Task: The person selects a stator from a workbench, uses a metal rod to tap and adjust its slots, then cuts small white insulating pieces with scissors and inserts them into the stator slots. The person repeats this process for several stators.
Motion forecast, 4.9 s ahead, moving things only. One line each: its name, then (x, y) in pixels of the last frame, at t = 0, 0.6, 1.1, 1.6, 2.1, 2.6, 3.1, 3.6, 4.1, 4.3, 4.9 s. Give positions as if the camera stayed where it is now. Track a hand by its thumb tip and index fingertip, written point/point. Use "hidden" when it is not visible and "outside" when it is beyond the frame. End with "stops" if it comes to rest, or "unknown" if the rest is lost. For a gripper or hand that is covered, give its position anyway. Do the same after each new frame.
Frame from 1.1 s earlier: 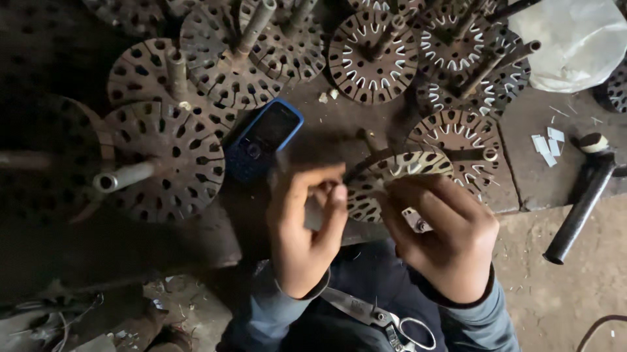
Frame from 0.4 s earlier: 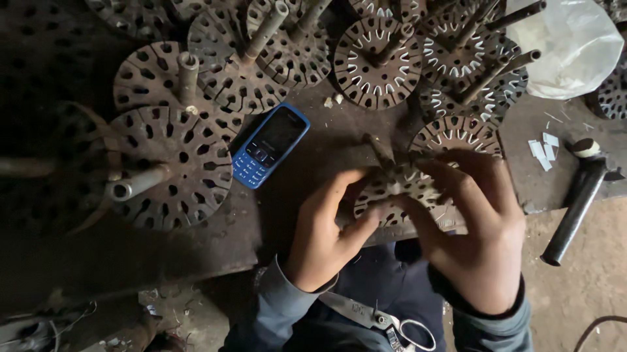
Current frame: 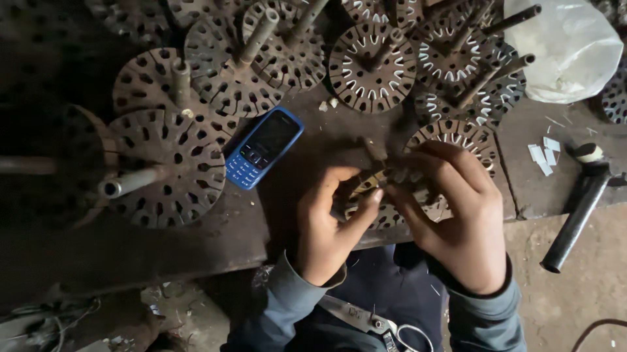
yellowish slotted stator: (397, 198) (421, 211) stops
large metal scissors: (377, 324) (377, 324) (370, 321) (367, 317) (434, 346) (474, 336) (492, 334) (486, 342) (476, 343) (470, 340) (429, 344)
small white insulating piece: hidden hidden hidden hidden hidden (588, 295) (540, 312) (533, 317) stops
small white insulating piece: (545, 166) (545, 166) (553, 171) (564, 178) (564, 214) stops
small white insulating piece: (536, 154) (536, 154) (540, 147) (543, 155) (538, 185) (532, 219) stops
left hand: (378, 196)/(362, 174) (473, 260)/(472, 239) (590, 220)/(601, 185) (561, 232)/(610, 175) (563, 231)/(583, 222) (583, 309)/(599, 274) (529, 320)/(545, 307) (519, 323)/(531, 314) (527, 325)/(528, 311) (527, 328)/(530, 309) (527, 314)/(532, 301)
right hand: (402, 200)/(414, 169) outside/(409, 323) outside/(402, 345) outside/(395, 345) outside outside/(463, 330) (454, 344)/(489, 326) (453, 348)/(492, 337) (454, 339)/outside (442, 338)/(454, 343) outside/(417, 349)

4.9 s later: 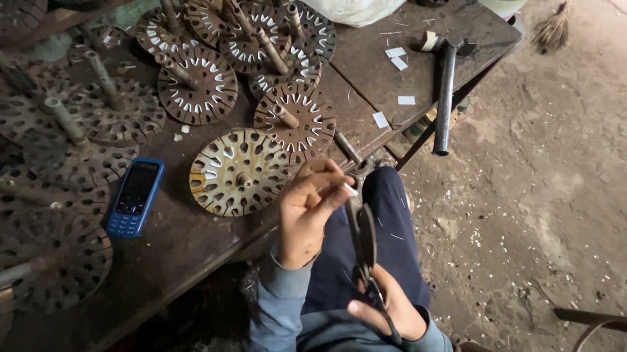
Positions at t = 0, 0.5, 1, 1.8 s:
large metal scissors: (365, 272) (368, 286) (362, 299) (306, 289)
small white insulating piece: (350, 190) (358, 201) (332, 198) (308, 220)
left hand: (345, 192)/(343, 181) (354, 213)/(358, 194) (330, 204)/(326, 189) (302, 227)/(302, 226)
right hand: (351, 307)/(357, 283) (346, 302)/(371, 308) (365, 319)/(376, 307) (316, 222)/(315, 217)

